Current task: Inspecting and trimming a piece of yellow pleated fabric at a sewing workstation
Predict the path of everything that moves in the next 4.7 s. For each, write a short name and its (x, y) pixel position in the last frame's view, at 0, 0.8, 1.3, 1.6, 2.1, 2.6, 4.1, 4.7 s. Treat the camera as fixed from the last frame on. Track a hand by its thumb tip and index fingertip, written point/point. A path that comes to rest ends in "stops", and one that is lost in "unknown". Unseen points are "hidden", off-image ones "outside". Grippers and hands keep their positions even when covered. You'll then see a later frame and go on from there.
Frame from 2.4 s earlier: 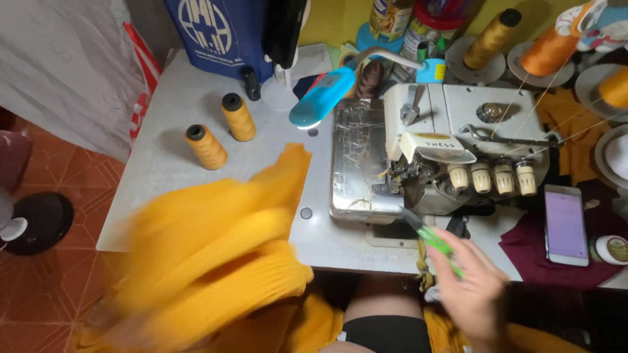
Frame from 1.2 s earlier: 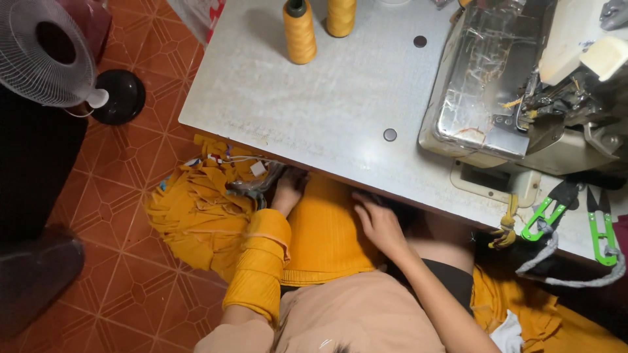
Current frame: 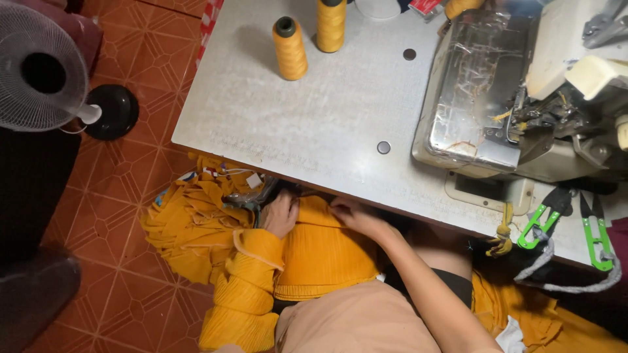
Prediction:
yellow pleated fabric piece: (322, 247) (449, 177) (473, 130) (464, 138) (468, 136) (457, 119) (465, 138) (460, 97)
left hand: (293, 205)/(290, 199) (416, 36)/(442, 25) (532, 127)/(533, 108) (519, 112)/(505, 112) (507, 112)/(516, 110) (534, 150)/(553, 120) (505, 267)/(498, 265) (545, 178)/(552, 163)
right hand: (328, 213)/(336, 214) (486, 237)/(486, 238) (521, 196)/(510, 204) (504, 196)/(499, 202) (493, 204)/(501, 222) (475, 219)/(488, 236) (479, 270)/(477, 239) (472, 234)/(485, 212)

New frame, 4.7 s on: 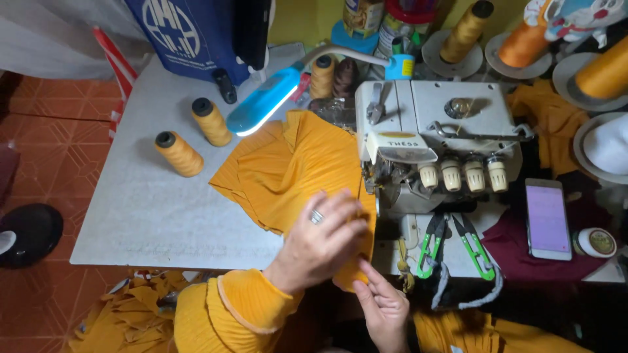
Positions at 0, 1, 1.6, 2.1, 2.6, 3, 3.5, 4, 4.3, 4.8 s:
yellow pleated fabric piece: (299, 176) (299, 162) (271, 177) (318, 255) (323, 233) (307, 245) (304, 246) (301, 219) (319, 201) (311, 197)
left hand: (363, 231)/(361, 219) (323, 158)/(311, 141) (197, 189)/(181, 160) outside (308, 286)/(297, 283) (299, 245)/(287, 237) (307, 226)/(312, 217) (217, 110)/(217, 112) (277, 102)/(294, 75) (355, 213)/(347, 201)
right hand: (355, 285)/(361, 261) (369, 235)/(368, 214) (350, 266)/(332, 247) (342, 269)/(333, 265) (329, 312)/(338, 317) (333, 270)/(350, 244) (317, 291)/(320, 259) (354, 308)/(356, 300) (362, 238)/(368, 245) (359, 249)/(367, 253)

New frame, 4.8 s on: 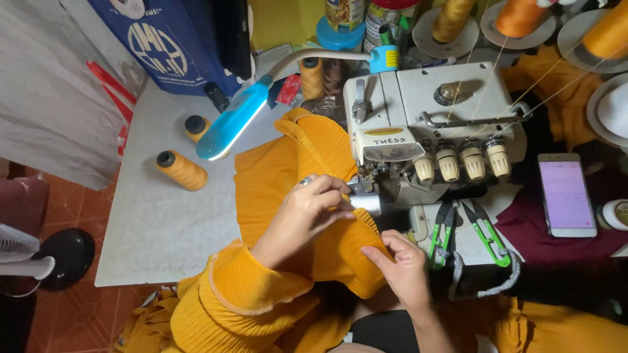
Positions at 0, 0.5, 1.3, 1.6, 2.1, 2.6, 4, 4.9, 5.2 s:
yellow pleated fabric piece: (309, 201) (317, 203) (312, 192) (309, 189) (315, 198) (317, 207) (300, 179) (282, 177) (295, 206)
left hand: (353, 214)/(344, 203) (350, 200)/(343, 201) (359, 211)/(355, 215) (360, 210)/(358, 176) (350, 203)/(347, 171) (343, 326)/(359, 316) (362, 245)/(364, 228) (356, 182)/(331, 161) (303, 191)/(280, 162)
right hand: (364, 248)/(372, 251) (382, 263)/(385, 268) (375, 262)/(388, 251) (373, 261)/(369, 261) (366, 269)/(365, 255) (376, 316)/(367, 282) (365, 275)/(367, 249) (418, 238)/(413, 218) (478, 241)/(493, 228)

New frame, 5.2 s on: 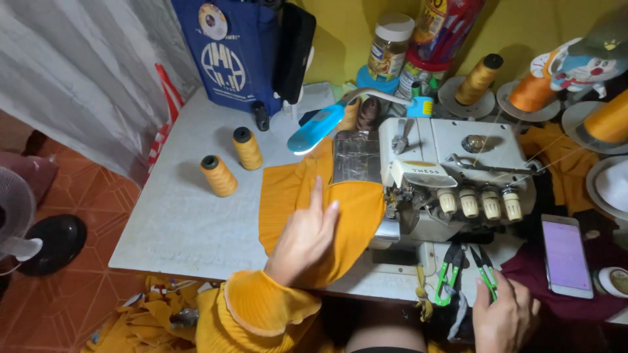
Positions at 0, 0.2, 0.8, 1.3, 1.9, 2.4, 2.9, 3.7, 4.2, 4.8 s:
yellow pleated fabric piece: (324, 216) (328, 221) (299, 275) (302, 272) (325, 248) (313, 240) (342, 246) (337, 244) (342, 240) (331, 241)
green thread snips: (485, 272) (488, 271) (322, 311) (297, 298) (490, 277) (496, 286) stops
left hand: (336, 202)/(316, 176) (321, 193)/(326, 161) (240, 286)/(228, 311) (252, 291)/(251, 299) (340, 291)/(328, 297) (249, 179)/(254, 182) (375, 237)/(388, 207) (296, 271)/(293, 266) (328, 277)/(333, 272) (320, 272)/(315, 268)
right hand: (480, 282)/(494, 271) (486, 287)/(505, 273) (318, 323)/(319, 288) (297, 307)/(291, 285) (474, 277)/(494, 267) (366, 272)/(361, 254) (374, 272)/(369, 261) (362, 291)/(356, 283) stops

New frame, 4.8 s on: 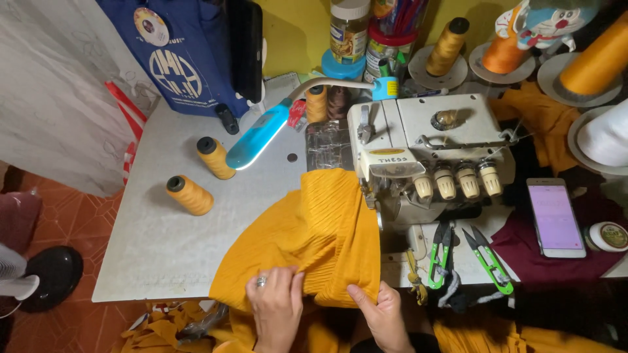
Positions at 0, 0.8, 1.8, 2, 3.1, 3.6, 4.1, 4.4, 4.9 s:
yellow pleated fabric piece: (314, 240) (316, 238) (313, 235) (313, 237) (315, 232) (315, 231) (312, 224) stops
left hand: (305, 275)/(299, 271) (242, 252)/(243, 256) (294, 279)/(289, 275) (270, 272)/(270, 271) (317, 279)/(327, 268) (295, 232)/(301, 224) (278, 215)/(281, 203) (276, 221)/(276, 209) (301, 251)/(290, 245)
right hand: (350, 288)/(350, 280) (346, 289)/(346, 280) (348, 291)/(348, 279) (348, 290)/(348, 278) (349, 271)/(356, 250) (348, 270)/(347, 254) (352, 261)/(348, 252) (357, 264)/(354, 249) (343, 277)/(338, 267)

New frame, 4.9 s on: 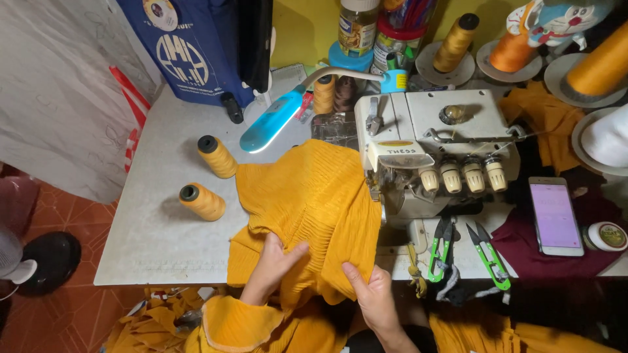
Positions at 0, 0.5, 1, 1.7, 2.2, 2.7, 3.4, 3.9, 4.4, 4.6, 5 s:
yellow pleated fabric piece: (314, 216) (311, 220) (308, 216) (302, 228) (300, 226) (311, 221) (282, 234) (290, 227) (294, 229) (294, 231) (295, 224)
yellow thread cone: (202, 202) (202, 202) (218, 142) stops
yellow thread cone: (217, 157) (217, 157) (230, 112) (283, 150) (292, 156) (252, 122) (255, 130) stops
left hand: (303, 240)/(292, 235) (229, 230)/(227, 230) (237, 161)/(209, 151) (259, 262)/(236, 246) (282, 178)/(282, 152) (272, 134)/(236, 116) (265, 268)/(248, 251) (302, 275)/(291, 259) (290, 258)/(287, 273) (311, 270)/(316, 249) (304, 230)/(309, 228)
right hand: (344, 266)/(340, 257) (354, 262)/(350, 252) (355, 258)/(350, 251) (352, 269)/(348, 263) (348, 273)/(345, 264) (350, 273)/(345, 269) (353, 271)/(352, 259) (355, 261)/(353, 246) (350, 255)/(349, 240) (348, 256)/(350, 239) (348, 260)/(347, 244)

